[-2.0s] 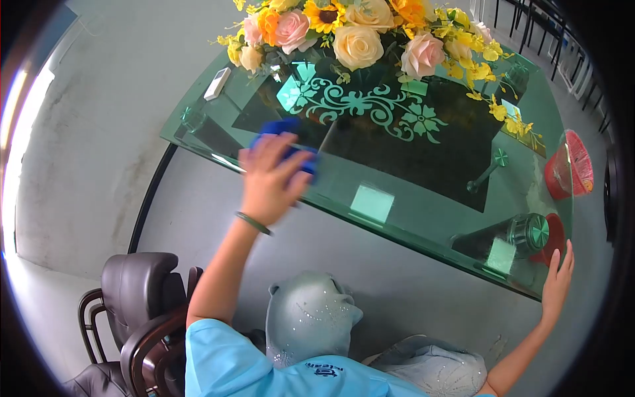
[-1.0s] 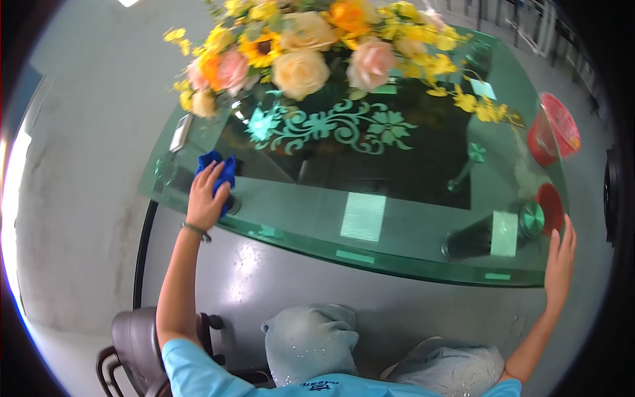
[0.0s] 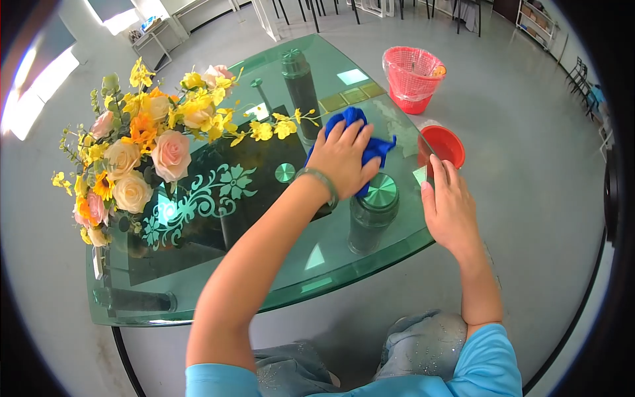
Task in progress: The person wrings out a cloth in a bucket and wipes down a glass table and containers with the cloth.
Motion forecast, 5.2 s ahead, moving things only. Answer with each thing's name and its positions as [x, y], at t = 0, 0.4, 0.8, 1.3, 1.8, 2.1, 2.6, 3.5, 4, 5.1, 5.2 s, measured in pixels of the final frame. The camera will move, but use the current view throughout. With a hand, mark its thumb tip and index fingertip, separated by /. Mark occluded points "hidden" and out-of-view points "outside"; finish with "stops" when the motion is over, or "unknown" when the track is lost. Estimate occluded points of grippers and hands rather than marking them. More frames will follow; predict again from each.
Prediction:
blue cloth: [355, 147] [402, 186] [398, 160] [400, 196] [426, 172] [395, 213] [365, 231] [339, 264] [391, 139] [215, 264] [210, 274]
left hand: [372, 168]/[368, 129] [420, 215]/[429, 170] [423, 186]/[420, 145] [321, 319]/[312, 272] [285, 305]/[254, 260] [280, 300]/[256, 257] [282, 303]/[252, 256] [283, 305]/[244, 257] [285, 305]/[254, 260] [338, 346]/[336, 333] [342, 342]/[343, 334]
right hand: [427, 186]/[440, 156] [437, 192]/[451, 149] [450, 192]/[457, 150] [353, 264]/[346, 219] [398, 198]/[394, 178] [384, 223]/[376, 186] [342, 253]/[339, 215] [323, 295]/[314, 256] [373, 133]/[386, 107] [221, 289]/[198, 259] [218, 298]/[195, 271]

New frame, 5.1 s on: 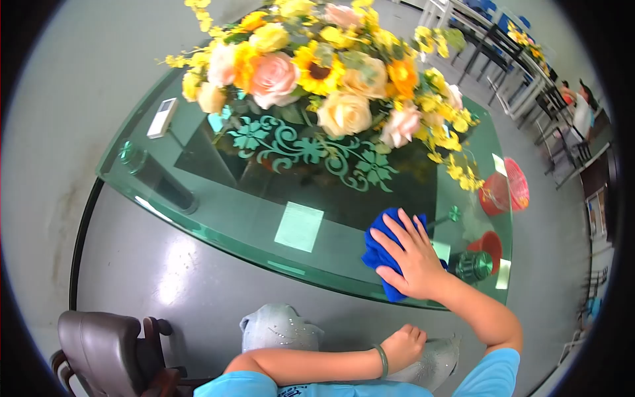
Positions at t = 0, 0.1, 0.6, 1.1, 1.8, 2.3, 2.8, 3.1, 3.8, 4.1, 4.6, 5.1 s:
blue cloth: [397, 250] [387, 255] [233, 214] [243, 242] [182, 205] [164, 193] [263, 239] [362, 191] [359, 224] [464, 250] [487, 183] [495, 254]
left hand: [407, 350]/[408, 340] [401, 347]/[402, 342] [399, 327]/[402, 322] [402, 323]/[409, 315] [402, 318]/[404, 312] [385, 328]/[392, 322] [399, 335]/[400, 332] [390, 327]/[394, 324] [395, 335]/[400, 326] [395, 329]/[398, 317] [391, 335]/[400, 324] [411, 348]/[423, 343]
right hand: [380, 271]/[377, 234] [372, 277]/[365, 241] [219, 236]/[205, 201] [243, 276]/[210, 260] [181, 223]/[168, 189] [158, 216]/[139, 197] [255, 270]/[226, 246] [355, 206]/[362, 171] [347, 240]/[354, 199] [452, 256]/[466, 230] [482, 175]/[490, 168] [488, 257]/[499, 238]

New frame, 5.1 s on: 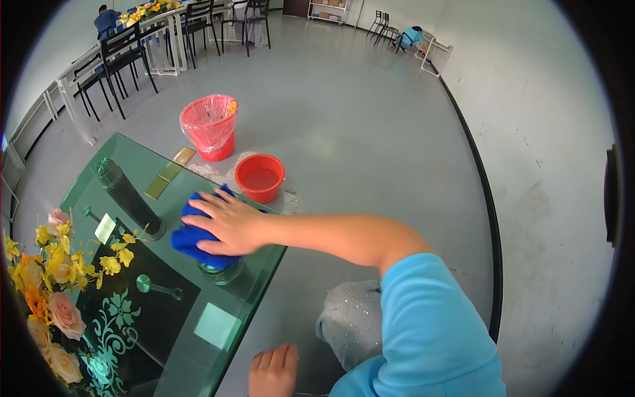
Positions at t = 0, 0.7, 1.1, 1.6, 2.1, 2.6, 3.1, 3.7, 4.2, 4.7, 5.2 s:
blue cloth: [206, 230] [292, 220] [234, 255] [235, 258] [236, 266] [245, 265] [249, 278] [251, 274] [244, 265] [274, 287] [247, 292]
left hand: [294, 365]/[291, 352] [190, 376]/[162, 359] [191, 378]/[166, 361] [191, 382]/[164, 366] [190, 379]/[164, 366] [189, 383]/[163, 367] [189, 382]/[162, 367] [188, 380]/[165, 365] [188, 380]/[166, 364] [185, 379]/[166, 362] [187, 383]/[169, 369]
right hand: [203, 247]/[188, 218] [290, 200]/[270, 199] [230, 248]/[216, 246] [217, 250]/[206, 252] [213, 252]/[204, 264] [243, 281]/[238, 251] [240, 263]/[236, 271] [248, 299]/[245, 268] [237, 290]/[238, 241] [278, 299]/[259, 285] [250, 297]/[232, 296]

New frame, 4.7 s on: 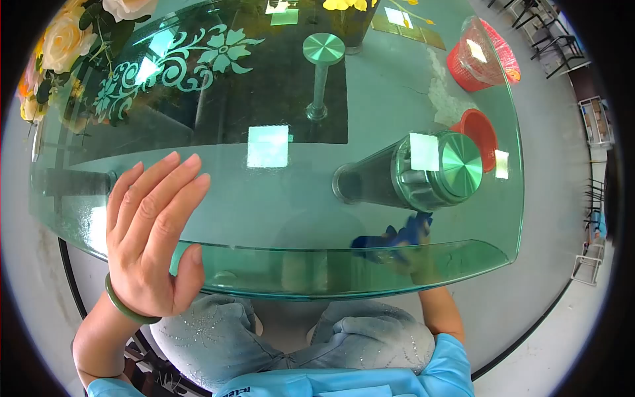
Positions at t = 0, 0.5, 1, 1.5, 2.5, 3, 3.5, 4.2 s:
blue cloth: [395, 238] [359, 195] hidden hidden [382, 183] [389, 155] [380, 211] [380, 213]
left hand: [191, 242]/[194, 178] [184, 242]/[185, 192] [180, 237]/[177, 200] [174, 250]/[175, 219] [182, 245]/[180, 219] [179, 251]/[178, 224] [180, 247]/[178, 222] [181, 244]/[178, 223]
right hand: [378, 247]/[392, 220] [353, 201]/[343, 179] unknown

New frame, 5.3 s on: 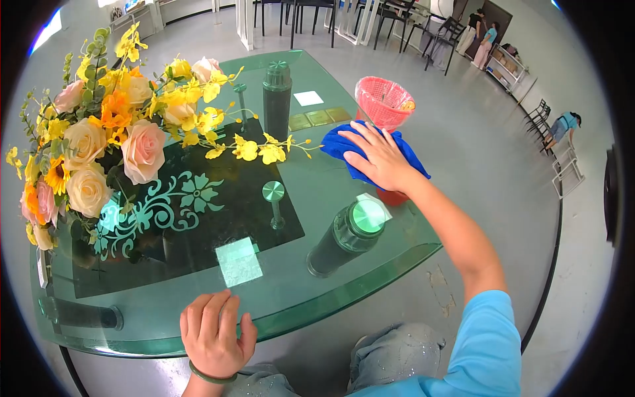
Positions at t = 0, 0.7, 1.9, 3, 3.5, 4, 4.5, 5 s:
blue cloth: [369, 154] [283, 188] [229, 259] [426, 222] [375, 133] [338, 88] [354, 106] [400, 175]
left hand: [240, 318]/[235, 302] [242, 316]/[238, 306] [252, 332]/[250, 327] [250, 326]/[249, 314] [250, 327]/[252, 311] [250, 320]/[248, 303] [248, 328]/[245, 312] [249, 325]/[244, 311]
right hand: [348, 159]/[345, 136] [260, 205]/[248, 174] [218, 299]/[189, 263] [421, 207]/[422, 194] [355, 115]/[356, 115] [322, 73]/[334, 80] [338, 92]/[352, 93] [390, 161]/[398, 152]

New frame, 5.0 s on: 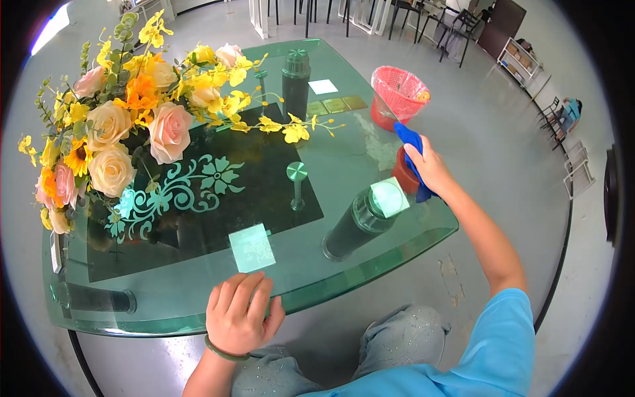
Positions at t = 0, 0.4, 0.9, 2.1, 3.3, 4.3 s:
blue cloth: [416, 161] [443, 226] [401, 247] [294, 292] [235, 224] [262, 200]
left hand: [271, 299]/[267, 285] [271, 298]/[270, 282] [277, 304]/[281, 283] [308, 287]/[316, 265] [251, 208]/[234, 174] [248, 133]/[250, 121]
right hand: [407, 147]/[414, 139] [429, 253]/[435, 214] [391, 266]/[379, 251] [432, 234]/[438, 220] [400, 239]/[392, 219] [233, 235]/[231, 196]

